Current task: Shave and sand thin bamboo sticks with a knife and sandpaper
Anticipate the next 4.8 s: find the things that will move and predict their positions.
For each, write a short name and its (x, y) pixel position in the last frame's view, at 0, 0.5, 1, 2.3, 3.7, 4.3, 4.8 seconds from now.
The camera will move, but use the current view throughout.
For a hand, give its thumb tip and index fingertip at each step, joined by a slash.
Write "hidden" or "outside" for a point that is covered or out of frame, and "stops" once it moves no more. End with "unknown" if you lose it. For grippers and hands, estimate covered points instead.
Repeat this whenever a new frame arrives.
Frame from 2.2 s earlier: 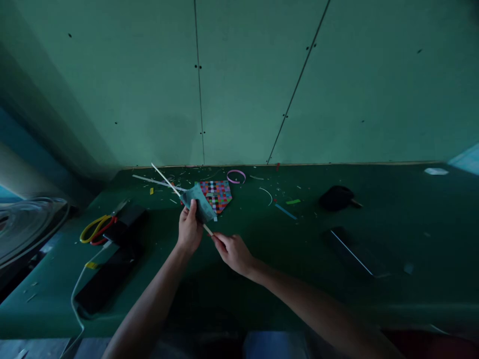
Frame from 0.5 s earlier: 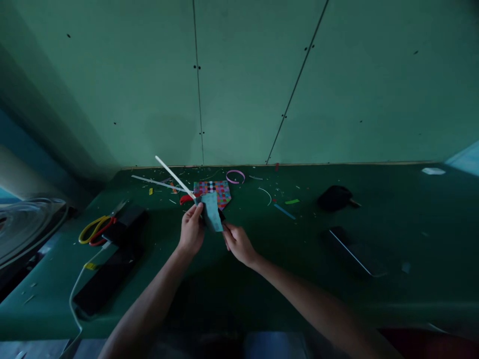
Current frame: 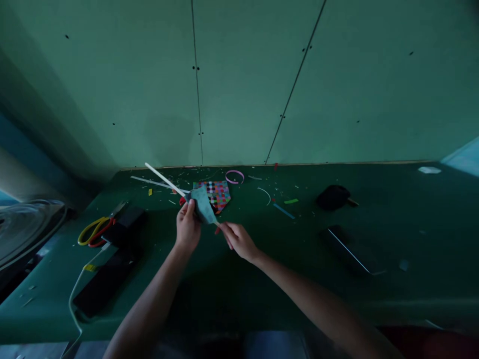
thin bamboo stick: (188, 197) (187, 202) (183, 210) (182, 206) (196, 202) (194, 199) (194, 206)
teal-backed sandpaper piece: (203, 204) (196, 200) (160, 194) (167, 192) (159, 192) (207, 204) (166, 193)
left hand: (191, 199)/(192, 201) (182, 196)/(184, 199) (150, 192)/(154, 195) (160, 191)/(164, 195) (150, 192)/(153, 194) (198, 200)/(198, 200) (159, 193)/(162, 202)
right hand: (220, 224)/(216, 235) (221, 222)/(219, 234) (227, 223)/(229, 234) (227, 223)/(233, 234) (242, 213)/(236, 215) (234, 216)/(229, 216) (236, 217)/(231, 218)

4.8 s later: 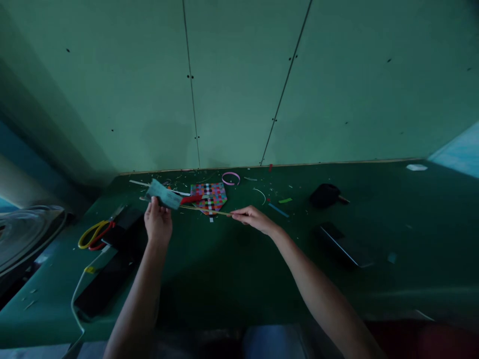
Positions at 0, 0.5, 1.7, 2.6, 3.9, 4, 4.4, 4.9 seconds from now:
teal-backed sandpaper piece: (163, 195) hidden (193, 198) (199, 201) (208, 204) (184, 197) (188, 197) (174, 194)
right hand: (231, 217)/(227, 218) (236, 217)/(231, 217) (228, 218)/(228, 226) (223, 220)/(221, 225) (230, 219)/(230, 228) (232, 219)/(232, 228) (234, 219)/(234, 228) (236, 218)/(236, 226)

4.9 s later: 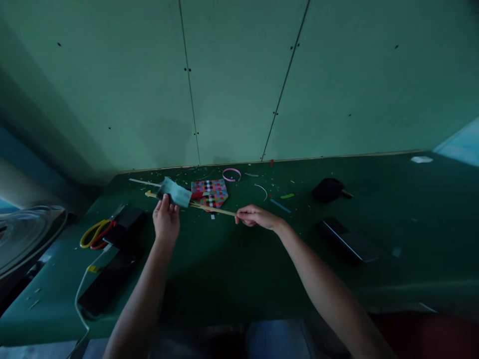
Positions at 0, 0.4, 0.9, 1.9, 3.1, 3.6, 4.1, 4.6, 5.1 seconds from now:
thin bamboo stick: (195, 205) (196, 204) (196, 204) (193, 203) (186, 202) (195, 204) (197, 205) (188, 204) (221, 219)
teal-backed sandpaper piece: (174, 192) (183, 195) (180, 195) (182, 194) (189, 194) (177, 192) (180, 194) (186, 195) (231, 228)
left hand: (176, 195)/(175, 202) (181, 197)/(179, 202) (177, 196)/(175, 202) (180, 195)/(179, 203) (183, 197)/(182, 202) (172, 195)/(172, 200) (174, 196)/(175, 200) (181, 196)/(181, 200) (225, 214)/(226, 222)
right hand: (238, 215)/(238, 224) (238, 214)/(238, 223) (238, 215)/(238, 224) (235, 214)/(234, 222) (229, 215)/(226, 223) (236, 213)/(236, 222) (237, 213)/(238, 222) (229, 218)/(229, 226) (235, 199)/(225, 208)

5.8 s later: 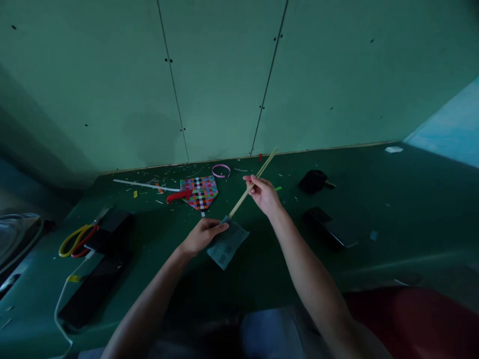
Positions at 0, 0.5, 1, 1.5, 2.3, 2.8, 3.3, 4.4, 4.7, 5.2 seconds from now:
thin bamboo stick: (242, 197) (226, 208) (242, 201) (242, 196) (239, 199) (232, 214) (232, 208) (227, 210) (226, 210) (231, 202)
teal-backed sandpaper piece: (228, 243) (229, 241) (229, 247) (228, 245) (225, 241) (229, 245) (227, 241) (213, 248) (210, 248) (205, 244)
left hand: (230, 224)/(231, 234) (228, 221)/(230, 231) (231, 230)/(235, 238) (229, 226)/(234, 234) (226, 222)/(231, 233) (230, 225)/(236, 232) (228, 222)/(232, 229) (221, 215)/(223, 234) (218, 212)/(216, 233) (217, 214)/(218, 234)
right hand: (249, 176)/(246, 180) (225, 191)/(220, 198) (245, 181)/(239, 184) (247, 179)/(239, 175) (243, 182)/(238, 178) (239, 184)/(234, 186) (240, 185)/(234, 184) (236, 187)/(228, 186) (234, 189)/(229, 191) (238, 187)/(236, 191)

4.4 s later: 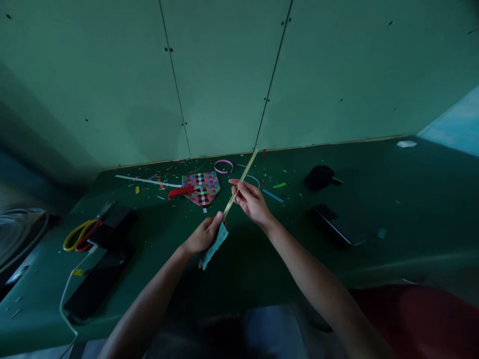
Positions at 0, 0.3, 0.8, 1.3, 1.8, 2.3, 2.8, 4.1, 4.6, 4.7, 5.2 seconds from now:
thin bamboo stick: (229, 206) (228, 206) (233, 198) (230, 200) (230, 204) (219, 217) (222, 211) (219, 222) (213, 227) (215, 215) (232, 204)
teal-backed sandpaper piece: (215, 244) (211, 244) (206, 240) (205, 243) (208, 241) (205, 236) (205, 238) (207, 240) (203, 239) (200, 238) (209, 241)
left hand: (223, 212)/(225, 230) (220, 208)/(218, 230) (219, 210)/(220, 231) (218, 206)/(214, 228) (222, 207)/(219, 231) (215, 203)/(213, 226) (218, 205)/(216, 228) (216, 204)/(216, 229) (213, 201)/(213, 226) (213, 201)/(213, 226) (216, 203)/(217, 230)
right hand: (238, 183)/(231, 182) (236, 185)/(231, 187) (240, 183)/(238, 187) (238, 184)/(235, 190) (242, 180)/(238, 187) (224, 191)/(221, 197) (233, 185)/(229, 188) (224, 195)/(221, 200) (218, 197)/(215, 202) (224, 189)/(222, 194) (241, 178)/(239, 183)

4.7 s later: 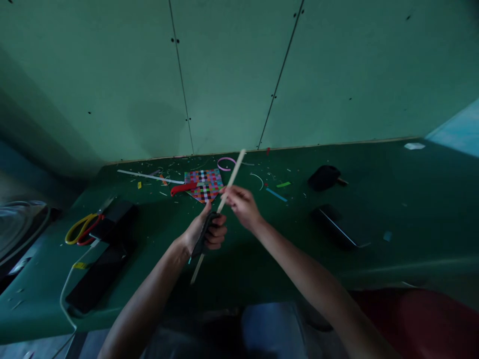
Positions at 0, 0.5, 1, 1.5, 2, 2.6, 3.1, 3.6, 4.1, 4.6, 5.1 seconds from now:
thin bamboo stick: (218, 212) (235, 201) (246, 196) (237, 205) (189, 207) (167, 203) (165, 199) stops
teal-backed sandpaper piece: (202, 235) (211, 239) (214, 245) (213, 245) (188, 221) (168, 216) (174, 216) (177, 216) (181, 219) (172, 216) (176, 215)
left hand: (216, 198)/(215, 223) (219, 200)/(220, 227) (225, 206)/(224, 233) (223, 205)/(223, 232) (175, 192)/(188, 208) (150, 190)/(162, 203) (156, 189)/(165, 204) (159, 190)/(167, 205) (162, 190)/(171, 206) (148, 191)/(160, 206) (153, 191)/(164, 206)
right hand: (228, 187)/(225, 191) (246, 176)/(243, 181) (254, 171)/(253, 175) (246, 177)/(244, 182) (204, 226)/(207, 245) (206, 222)/(213, 234) (208, 219)/(217, 230) (209, 219)/(220, 229) (207, 220)/(218, 232) (211, 216)/(223, 225) (208, 217)/(220, 227)

